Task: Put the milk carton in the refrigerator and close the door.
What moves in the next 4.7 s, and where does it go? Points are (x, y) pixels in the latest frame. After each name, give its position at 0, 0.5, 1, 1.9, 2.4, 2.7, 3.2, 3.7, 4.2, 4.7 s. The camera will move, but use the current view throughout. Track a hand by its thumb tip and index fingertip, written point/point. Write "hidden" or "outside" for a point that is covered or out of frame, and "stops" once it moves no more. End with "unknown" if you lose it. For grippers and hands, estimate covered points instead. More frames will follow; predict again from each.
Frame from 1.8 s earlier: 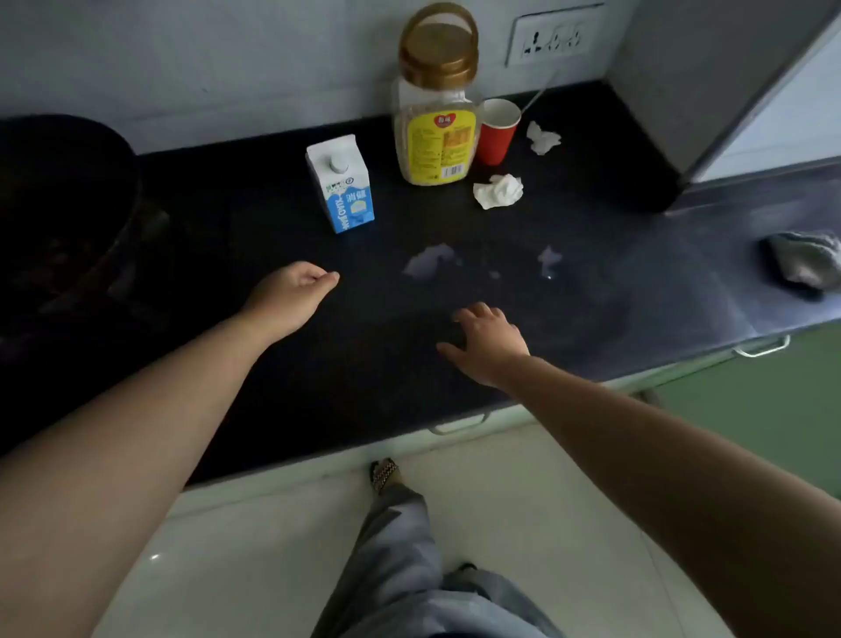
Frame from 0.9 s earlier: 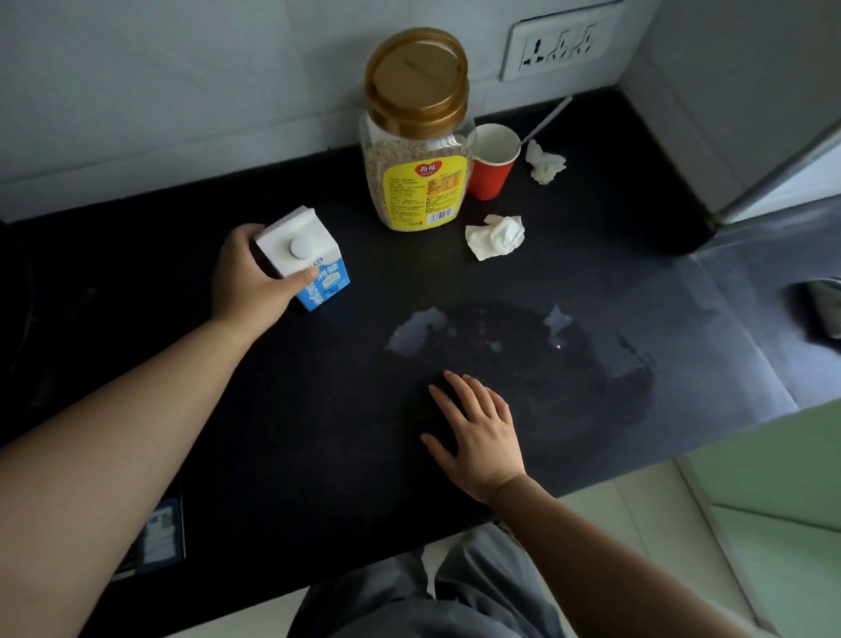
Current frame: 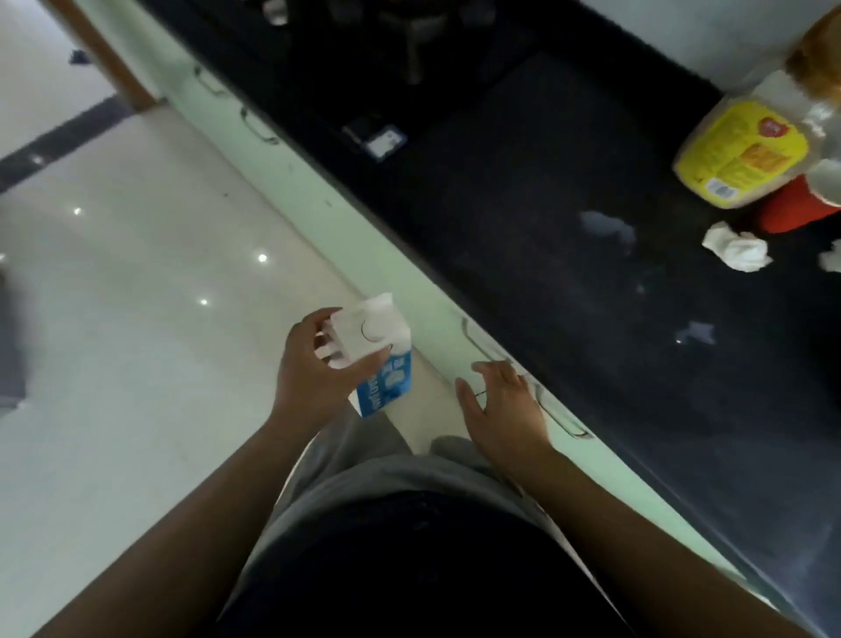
blue and white milk carton: (372, 355) outside outside hidden hidden hidden hidden hidden hidden hidden
left hand: (383, 352)/(344, 316) outside outside unknown
right hand: (458, 377)/(470, 361) (91, 476)/(122, 451) outside unknown

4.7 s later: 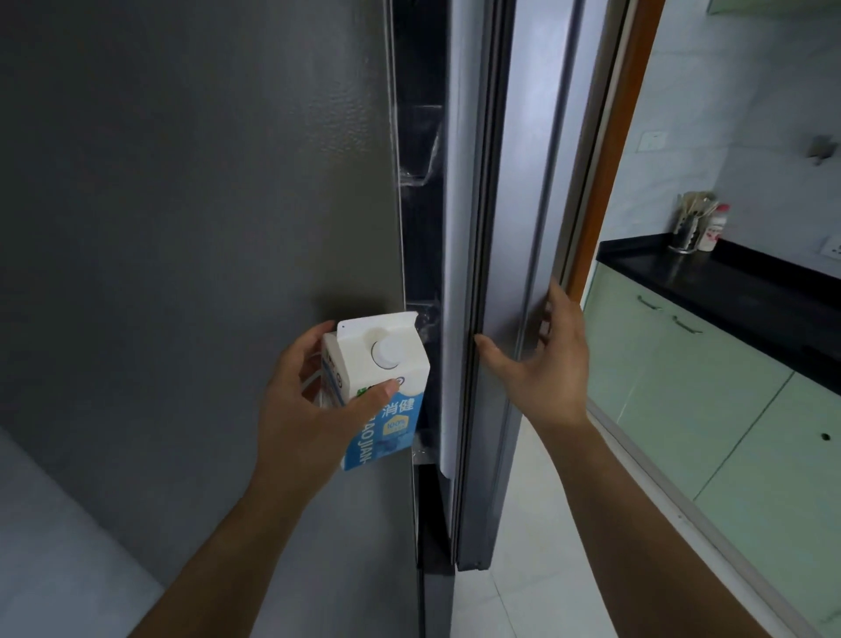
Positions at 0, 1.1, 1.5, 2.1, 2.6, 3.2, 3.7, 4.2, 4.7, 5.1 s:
blue and white milk carton: (380, 388) (611, 333) (553, 275) (458, 242) (416, 228) (393, 199) (361, 212) (341, 217) (329, 217) (323, 219)
gray upper refrigerator door: (515, 270) (576, 225) (572, 207) (497, 187) stops
left hand: (399, 392)/(348, 332) (608, 333)/(572, 297) (556, 275)/(521, 250) (456, 244)/(432, 218) (417, 221)/(384, 204) (397, 189)/(365, 180) (362, 203)/(344, 197) (351, 238)/(329, 218) (351, 235)/(314, 221) (375, 241)/(340, 220)
right hand: (474, 336)/(538, 276) (617, 280)/(617, 250) (561, 235)/(559, 225) (468, 220)/(461, 211) (453, 213)/(445, 214) (465, 212)/(460, 215) (473, 209)/(466, 212) (472, 212)/(467, 214) (469, 217)/(458, 217) (474, 212)/(464, 210)

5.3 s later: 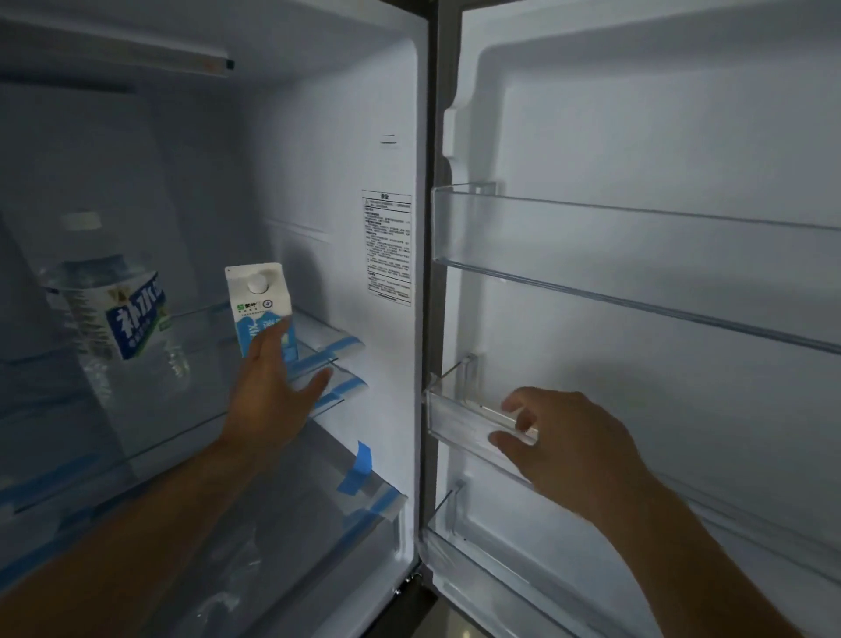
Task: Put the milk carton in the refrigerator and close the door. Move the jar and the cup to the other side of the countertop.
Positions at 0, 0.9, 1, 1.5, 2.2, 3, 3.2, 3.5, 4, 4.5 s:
gray upper refrigerator door: (631, 349) (631, 349) (631, 349) (698, 474) (693, 629) (65, 512) (78, 470) (27, 491) outside outside
left hand: (330, 371)/(291, 321) (487, 527)/(502, 441) (478, 528)/(490, 439) outside outside outside outside outside outside unknown
right hand: (484, 423)/(493, 394) outside/(757, 605) outside unknown

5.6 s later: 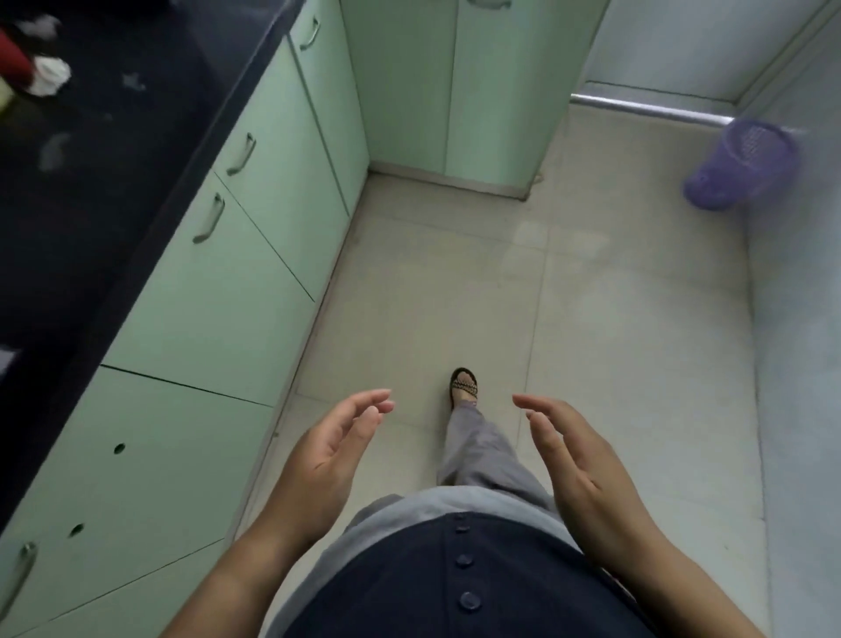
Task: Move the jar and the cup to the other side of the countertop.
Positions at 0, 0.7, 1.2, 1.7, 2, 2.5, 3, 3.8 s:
jar with gold lid and yellow label: (4, 95) (4, 95) (4, 95) (4, 95) (4, 95) outside outside outside
red paper cup: (13, 59) (13, 59) (13, 59) (13, 59) (13, 59) outside (23, 84) (17, 14)
left hand: (371, 415)/(392, 394) (304, 120)/(316, 128) (125, 20)/(149, 41) outside outside outside outside outside
right hand: (543, 419)/(506, 398) (413, 69)/(403, 100) outside/(205, 10) outside outside outside outside outside

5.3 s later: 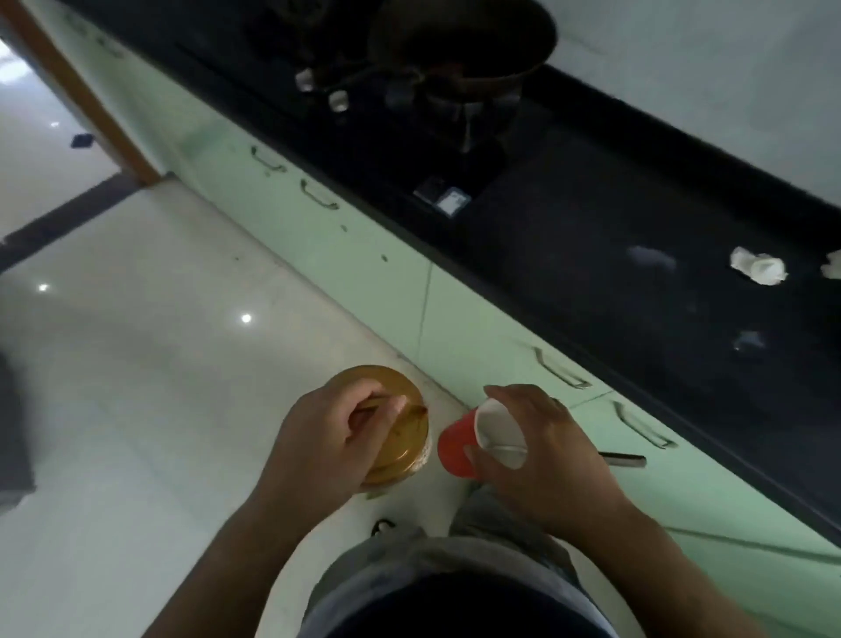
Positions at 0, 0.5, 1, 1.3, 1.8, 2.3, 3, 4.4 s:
jar with gold lid and yellow label: (385, 429) (198, 357) (83, 176) (32, 123) outside outside outside outside
red paper cup: (478, 439) (296, 334) (199, 178) (131, 127) (58, 27) outside outside outside
metal spoon: (608, 459) (380, 297) (261, 124) (179, 76) outside outside outside outside
left hand: (407, 404)/(405, 400) (163, 309)/(179, 318) (29, 113)/(43, 133) outside outside outside outside outside
right hand: (457, 450)/(478, 378) (258, 332)/(274, 285) (160, 163)/(170, 131) (90, 105)/(105, 82) outside outside outside outside

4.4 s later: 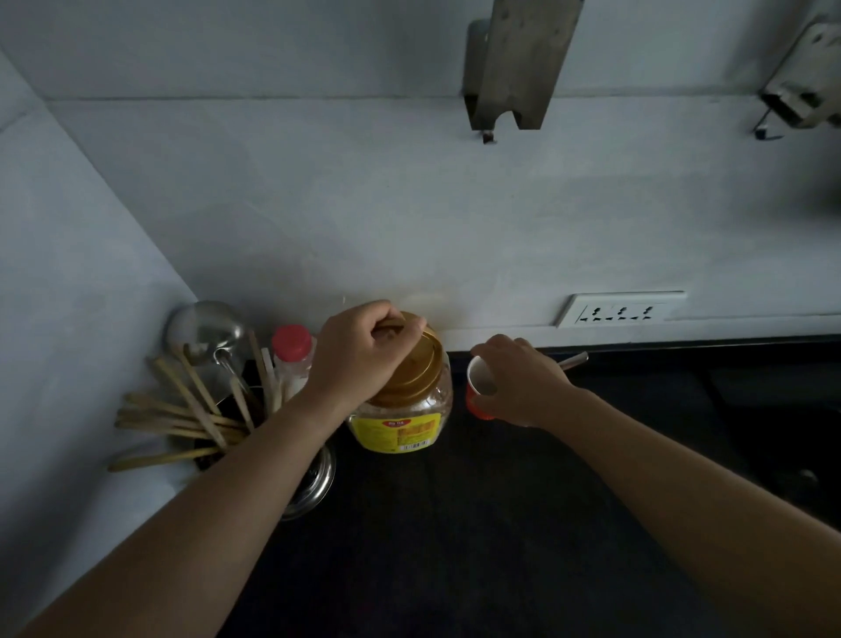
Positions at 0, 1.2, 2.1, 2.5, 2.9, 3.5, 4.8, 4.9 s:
metal spoon: (568, 363) (531, 381) (531, 381) (531, 381) (531, 381) (522, 362) (336, 388) (323, 398)
left hand: (422, 318)/(406, 336) (425, 395)/(390, 314) (429, 381)/(396, 303) (520, 374)/(501, 323) (539, 400)/(525, 360) (535, 371)/(525, 369) (309, 551)/(295, 524) (316, 569)/(299, 532)
right hand: (471, 395)/(473, 351) (513, 442)/(536, 400) (512, 447)/(531, 413) (562, 502)/(570, 451) (581, 496)/(583, 448) (579, 489)/(583, 443) (431, 368)/(424, 370) (404, 359)/(398, 361)

